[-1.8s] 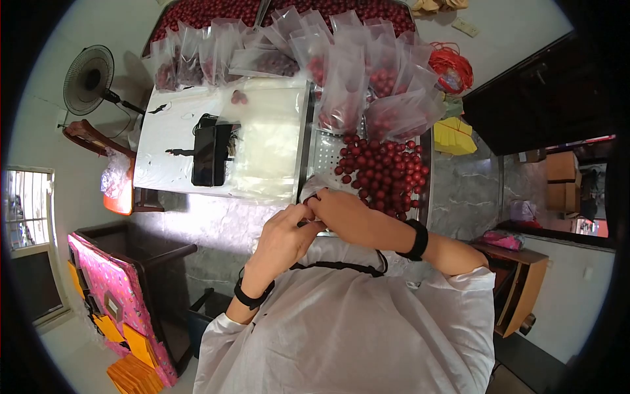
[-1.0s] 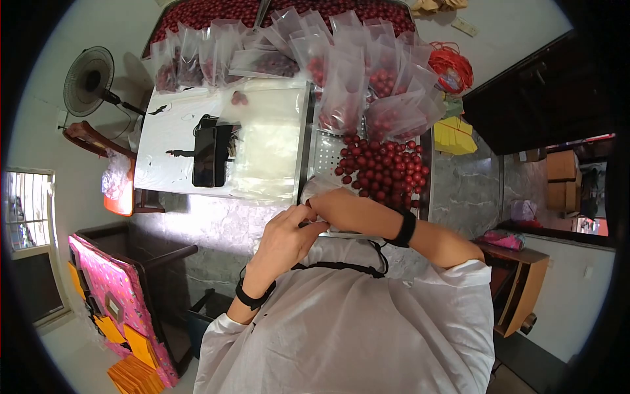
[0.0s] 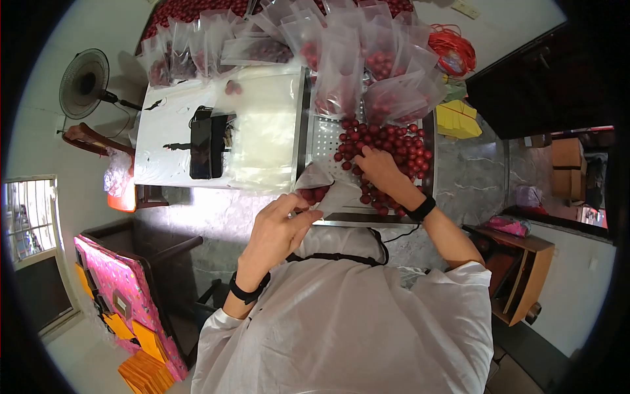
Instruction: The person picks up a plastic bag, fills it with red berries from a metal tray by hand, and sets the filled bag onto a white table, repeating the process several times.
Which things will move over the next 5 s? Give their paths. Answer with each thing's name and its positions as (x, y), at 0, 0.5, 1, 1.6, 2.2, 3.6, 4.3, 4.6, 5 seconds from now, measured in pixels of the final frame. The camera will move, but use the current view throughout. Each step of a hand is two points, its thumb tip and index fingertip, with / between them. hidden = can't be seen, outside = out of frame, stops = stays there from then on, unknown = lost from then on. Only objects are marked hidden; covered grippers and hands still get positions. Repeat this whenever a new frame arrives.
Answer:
clear plastic bag of red berries: (317, 188) (319, 190) (312, 188) (307, 182) (314, 192) (316, 193) (315, 188) (312, 183) (308, 179)
left hand: (309, 222)/(319, 215) (306, 220)/(318, 211) (308, 222)/(318, 215) (307, 221)/(315, 215) (320, 232)/(308, 221) (315, 226)/(310, 217) (330, 227)/(325, 222) (339, 225)/(334, 221) (331, 221)/(328, 218)
right hand: (367, 173)/(364, 163) (366, 174)/(366, 160) (332, 207)/(321, 201) (315, 204)/(310, 200) (327, 176)/(327, 167) (358, 171)/(359, 162) (338, 212)/(329, 195) (335, 198)/(324, 192) (328, 186)/(320, 186)

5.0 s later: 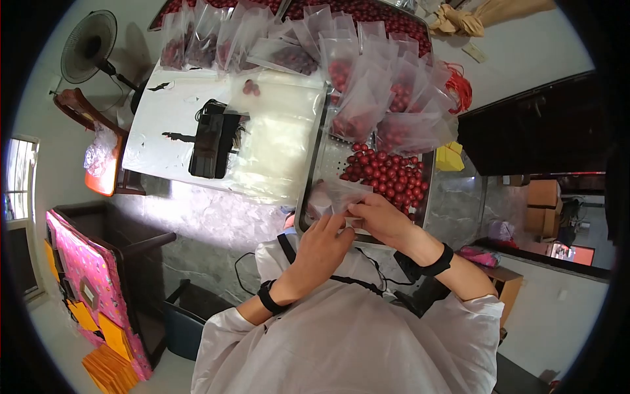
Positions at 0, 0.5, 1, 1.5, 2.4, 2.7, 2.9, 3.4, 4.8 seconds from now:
clear plastic bag of red berries: (331, 198) (330, 201) (328, 200) (332, 206) (311, 184) (315, 186) (320, 189) (334, 197) (339, 200)
left hand: (350, 240)/(348, 237) (352, 247)/(355, 242) (349, 244)/(351, 240) (325, 238)/(325, 231) (276, 201)/(276, 201) (285, 203)/(274, 209) (298, 211)/(289, 216) (316, 219)/(305, 220) (348, 245)/(353, 238)
right hand: (349, 206)/(340, 206) (341, 204)/(335, 204) (346, 206)/(332, 201) (347, 182)/(330, 171) (310, 151)/(305, 155) (315, 155)/(309, 158) (321, 158)/(315, 162) (353, 191)/(357, 182) (355, 223)/(346, 209)

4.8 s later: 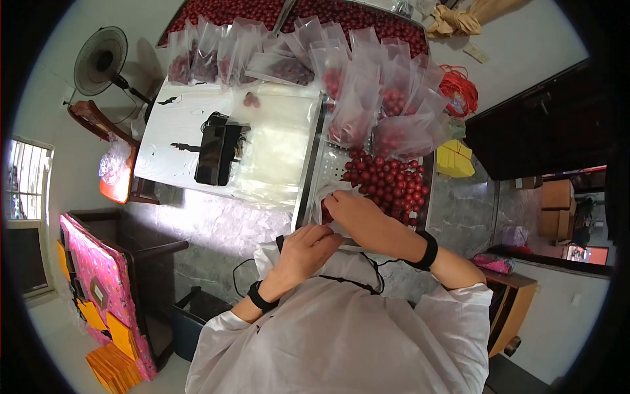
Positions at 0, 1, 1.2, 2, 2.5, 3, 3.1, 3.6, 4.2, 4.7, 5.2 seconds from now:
clear plastic bag of red berries: (325, 202) (336, 208) (337, 210) (335, 212) (336, 212) (331, 202) (333, 199) (333, 201) (337, 211) stops
handful of red berries: hidden hidden hidden hidden (373, 188) (319, 218) (318, 219) hidden hidden hidden hidden
right hand: (343, 224)/(333, 211) (375, 190)/(372, 181) (362, 191)/(358, 186) (345, 185)/(343, 179) (372, 201)/(370, 182) (327, 224)/(325, 217) (327, 226)/(325, 220) (331, 226)/(330, 220) (355, 184)/(353, 171) (358, 177)/(355, 170) (367, 199)/(365, 180)

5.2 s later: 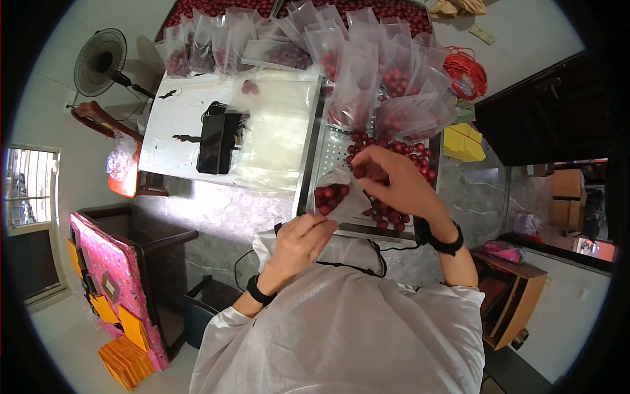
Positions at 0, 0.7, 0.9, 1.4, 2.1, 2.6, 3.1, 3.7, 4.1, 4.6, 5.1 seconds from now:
handful of red berries: hidden hidden hidden hidden hidden hidden (360, 162) (322, 192) hidden hidden hidden
right hand: (364, 183)/(361, 164) (335, 216)/(335, 211) (332, 215)/(327, 208) (352, 150)/(352, 144) (352, 148)/(353, 144) (349, 164)/(348, 153) (363, 174)/(359, 159) (335, 214)/(332, 206) (338, 209)/(335, 205) (352, 147)/(349, 145) (352, 154)/(345, 145)

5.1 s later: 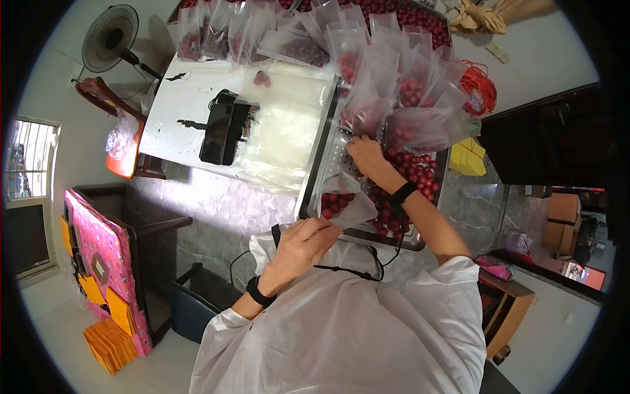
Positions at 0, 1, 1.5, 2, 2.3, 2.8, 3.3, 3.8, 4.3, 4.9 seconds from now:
clear plastic bag of red berries: (342, 202) (344, 201) (342, 192) (343, 191) (340, 204) (342, 203) (340, 202) (339, 203) (333, 201) (329, 190)
handful of red berries: hidden (374, 186) (327, 199) hidden hidden hidden hidden hidden hidden hidden
right hand: (360, 159)/(354, 149) (374, 196)/(372, 183) (338, 223)/(334, 218) (337, 219)/(331, 213) (365, 195)/(359, 187) (388, 158)/(383, 151) (359, 173)/(354, 169) (360, 173)/(354, 168) (367, 210)/(359, 197) (331, 212)/(331, 204)

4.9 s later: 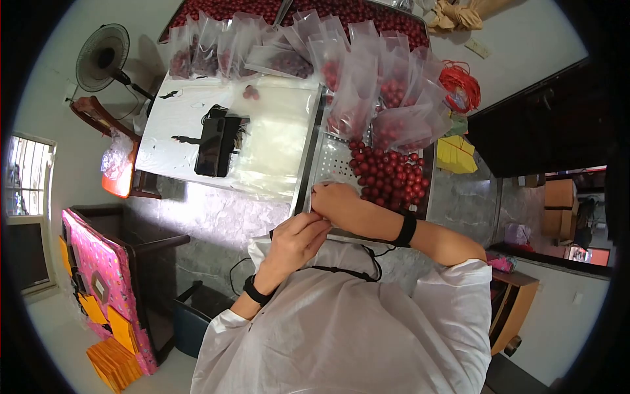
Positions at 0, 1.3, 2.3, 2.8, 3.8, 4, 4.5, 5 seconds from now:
clear plastic bag of red berries: (319, 188) (323, 195) (305, 178) (306, 178) (327, 180) (330, 170) (338, 147) (317, 145)
left hand: (324, 230)/(328, 223) (314, 222)/(313, 219) (260, 169)/(261, 170) (262, 159)/(262, 155) (316, 176)/(316, 168) (318, 169)/(318, 160) (327, 144)/(327, 136) (312, 138)/(315, 129)
right hand: (324, 212)/(323, 205) (336, 177)/(329, 176) (303, 146)/(301, 147) (294, 159)/(296, 157) (368, 172)/(368, 164) (369, 165)/(370, 157) (364, 155)/(365, 148) (353, 151)/(366, 134)

